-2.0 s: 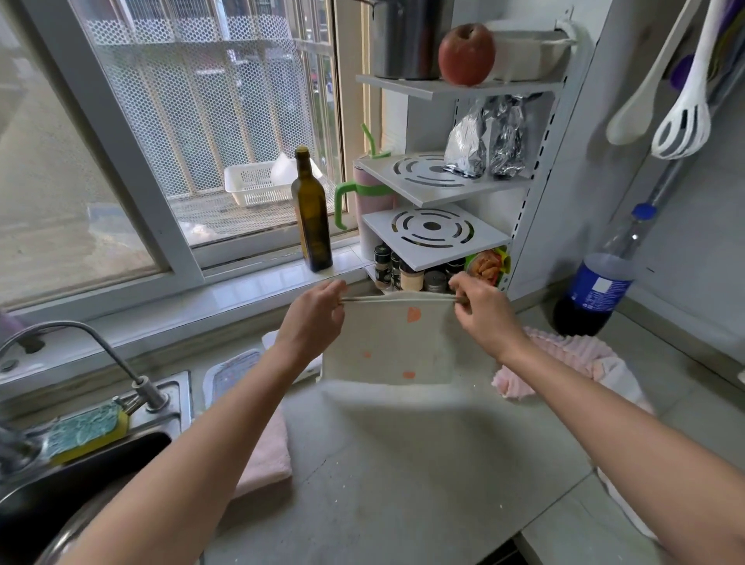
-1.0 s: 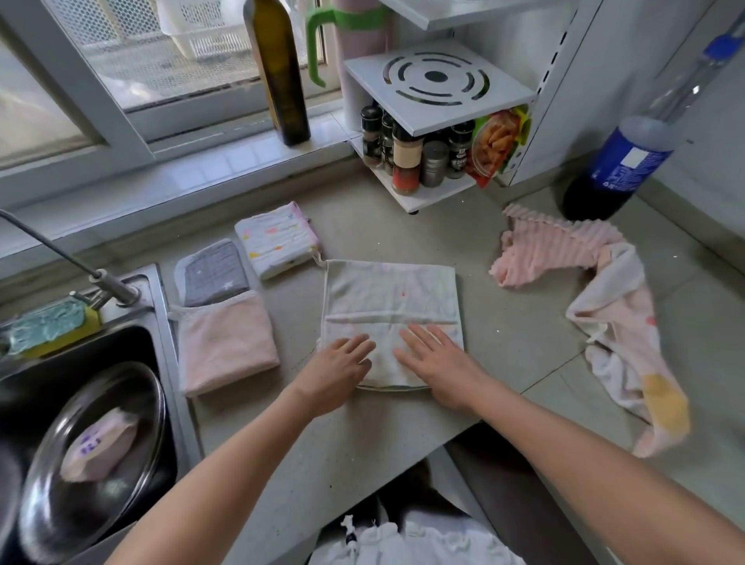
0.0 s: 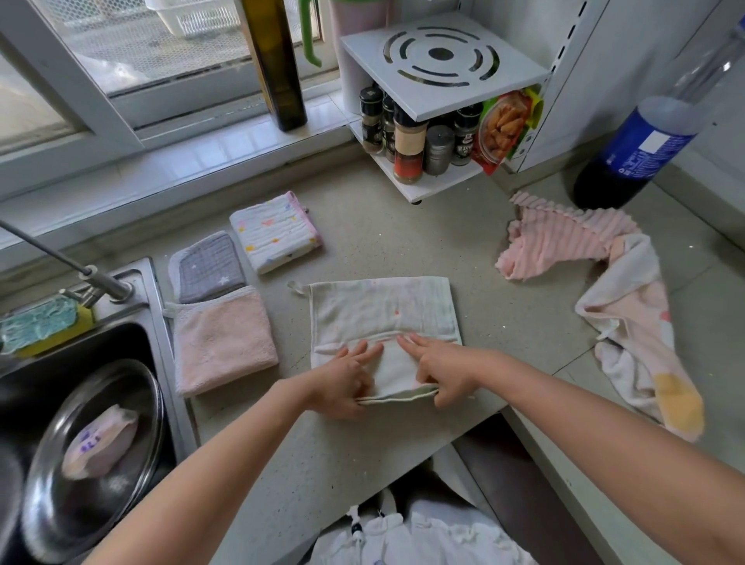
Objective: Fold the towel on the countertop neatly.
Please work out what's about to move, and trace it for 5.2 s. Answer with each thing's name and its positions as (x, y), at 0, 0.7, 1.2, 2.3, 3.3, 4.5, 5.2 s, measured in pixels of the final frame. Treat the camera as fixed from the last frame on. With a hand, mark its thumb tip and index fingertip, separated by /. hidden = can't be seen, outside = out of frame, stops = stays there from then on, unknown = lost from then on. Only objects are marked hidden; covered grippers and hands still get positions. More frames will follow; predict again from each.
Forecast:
pale green towel with orange spots: (385, 335) (387, 315) (386, 312) (379, 310) (402, 305) (430, 304) (421, 282)
left hand: (362, 405)/(352, 404) (349, 292)/(343, 297) (334, 277)/(333, 284) (328, 303)/(309, 291) (365, 271)/(364, 277) (414, 291)/(411, 279) (391, 262)/(383, 268)
right hand: (438, 395)/(446, 387) (433, 285)/(438, 292) (439, 281)/(439, 284) (391, 303)/(392, 282) (444, 304)/(455, 298) (454, 310)/(444, 299) (438, 261)/(430, 268)

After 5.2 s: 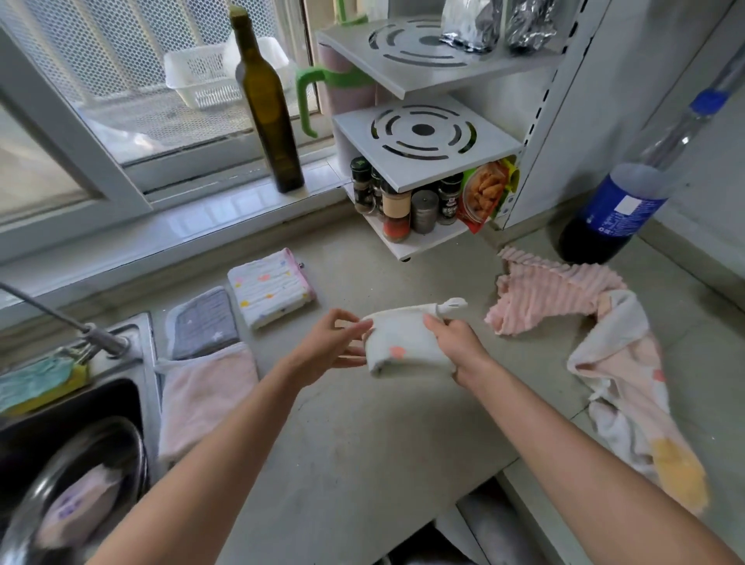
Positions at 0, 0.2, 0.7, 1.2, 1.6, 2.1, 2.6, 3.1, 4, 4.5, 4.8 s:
pale green towel with orange spots: (406, 340) (401, 330) (350, 340) (340, 347) (259, 340) (253, 275) (266, 284) (269, 288) (261, 284) stops
pink ribbed towel: (549, 290) (549, 290) (549, 290) (549, 290) (549, 290) (549, 290) (549, 290) (549, 290) (561, 284) (486, 313) (420, 325)
left hand: (375, 322)/(369, 326) (375, 352)/(366, 320) (310, 363)/(325, 338) (294, 359)/(304, 336) (232, 324)/(255, 317) (222, 264)/(225, 272) (236, 273)/(232, 278) (263, 288)/(251, 270) (434, 324)/(437, 317) (441, 318)/(436, 278) (402, 275)/(408, 287)
right hand: (423, 319)/(416, 325) (425, 318)/(416, 320) (372, 315)/(368, 321) (340, 295)/(347, 303) (269, 295)/(269, 294) (272, 248)/(274, 252) (281, 259)/(279, 246) (274, 278)/(274, 255) (513, 319)/(502, 304) (461, 280)/(475, 284) (426, 248)/(439, 255)

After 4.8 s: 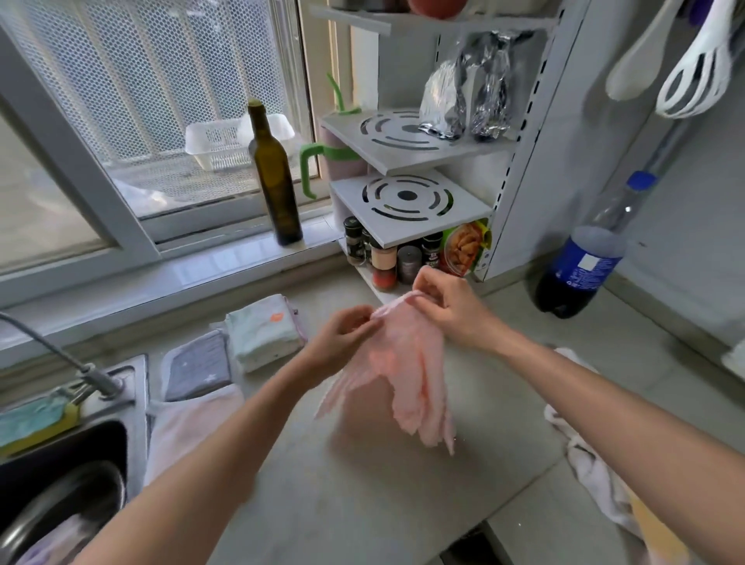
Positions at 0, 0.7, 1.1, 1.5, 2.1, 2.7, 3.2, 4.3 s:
pink ribbed towel: (402, 367) (388, 384) (392, 339) (380, 422) (411, 412) (411, 412) (404, 409) (440, 414)
left hand: (384, 319)/(389, 330) (304, 306)/(308, 312) (323, 350)/(332, 353) (321, 464)/(319, 457) (453, 385)/(453, 387) (425, 372)/(430, 370) (448, 385)/(450, 386) (581, 415)/(566, 428)
right hand: (405, 296)/(415, 302) (471, 328)/(477, 336) (489, 382)/(481, 369) (458, 482)/(466, 479) (513, 365)/(518, 351) (486, 359)/(478, 356) (457, 392)/(466, 389) (565, 371)/(563, 368)

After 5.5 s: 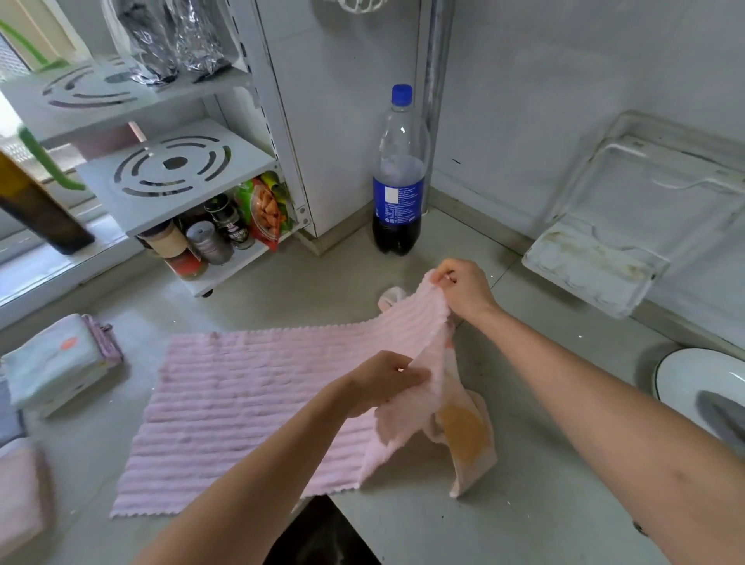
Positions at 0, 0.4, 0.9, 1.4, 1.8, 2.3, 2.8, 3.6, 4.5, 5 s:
pink ribbed towel: (291, 402) (239, 425) (194, 435) (203, 435) (177, 425) (145, 364) (161, 302) (2, 469) outside (168, 487)
left hand: (429, 372)/(427, 387) (289, 378)/(291, 396) (158, 441)/(135, 452) (152, 464)/(138, 468) (104, 438)/(100, 440) (95, 315)/(75, 338) (81, 269)/(76, 292) outside outside (98, 404)/(105, 413)
right hand: (449, 281)/(432, 283) (318, 293)/(306, 288) (184, 343)/(187, 339) (171, 361)/(173, 357) (198, 341)/(196, 339) (238, 266)/(246, 266) (237, 211)/(249, 216) (226, 276)/(220, 300) (205, 454)/(211, 449) (261, 349)/(252, 352)

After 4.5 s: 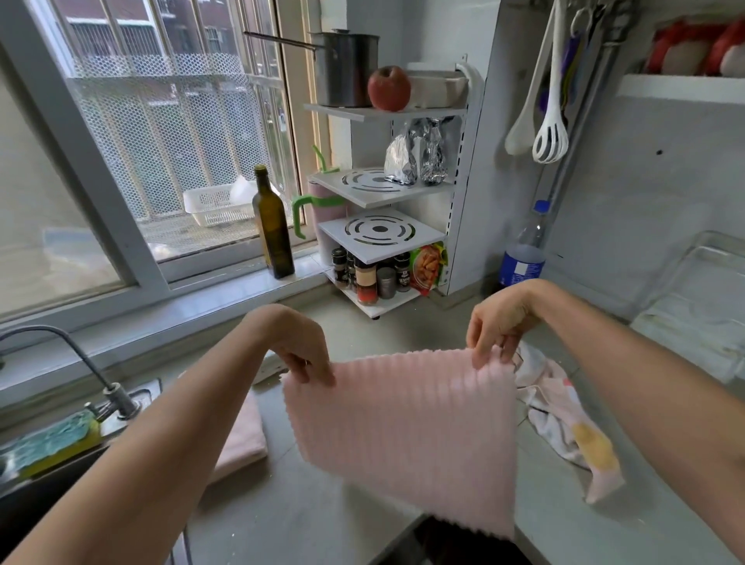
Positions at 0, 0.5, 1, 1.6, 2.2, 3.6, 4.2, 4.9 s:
pink ribbed towel: (410, 433) (397, 431) (389, 414) (386, 405) (384, 406) (384, 436) stops
left hand: (330, 383)/(320, 380) (327, 367)/(330, 374) (345, 372)/(350, 357) (362, 384)/(342, 372) (372, 469)/(360, 432) (335, 411)/(329, 421) (333, 409)/(327, 421) (350, 427)/(336, 402)
right hand: (477, 367)/(476, 368) (431, 355)/(429, 353) (399, 357)/(392, 349) (408, 378)/(414, 359) (422, 460)/(422, 426) (417, 400)/(427, 401) (403, 395)/(411, 400) (419, 407)/(423, 385)

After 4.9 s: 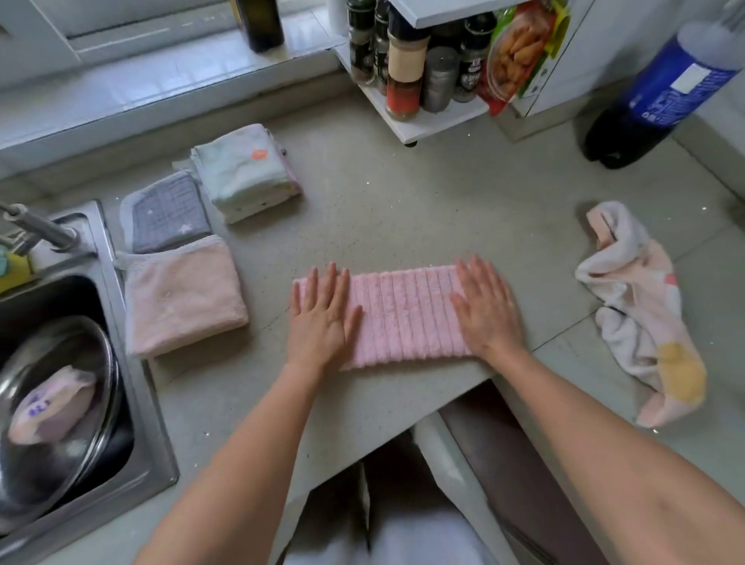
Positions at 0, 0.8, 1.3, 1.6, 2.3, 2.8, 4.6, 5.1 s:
pink ribbed towel: (403, 316) (393, 319) (401, 312) (453, 311) (457, 302) (445, 300) (450, 219) (415, 211)
left hand: (358, 303)/(340, 267) (324, 304)/(326, 319) (338, 273)/(346, 283) (450, 261)/(441, 289) (473, 279)/(456, 271) (448, 278)/(443, 273) (429, 240)/(420, 212) (403, 269)/(387, 207)
right hand: (454, 289)/(464, 258) (408, 311)/(404, 274) (408, 306)/(409, 269) (482, 295)/(489, 287) (481, 271)/(463, 275) (467, 286)/(464, 279) unknown

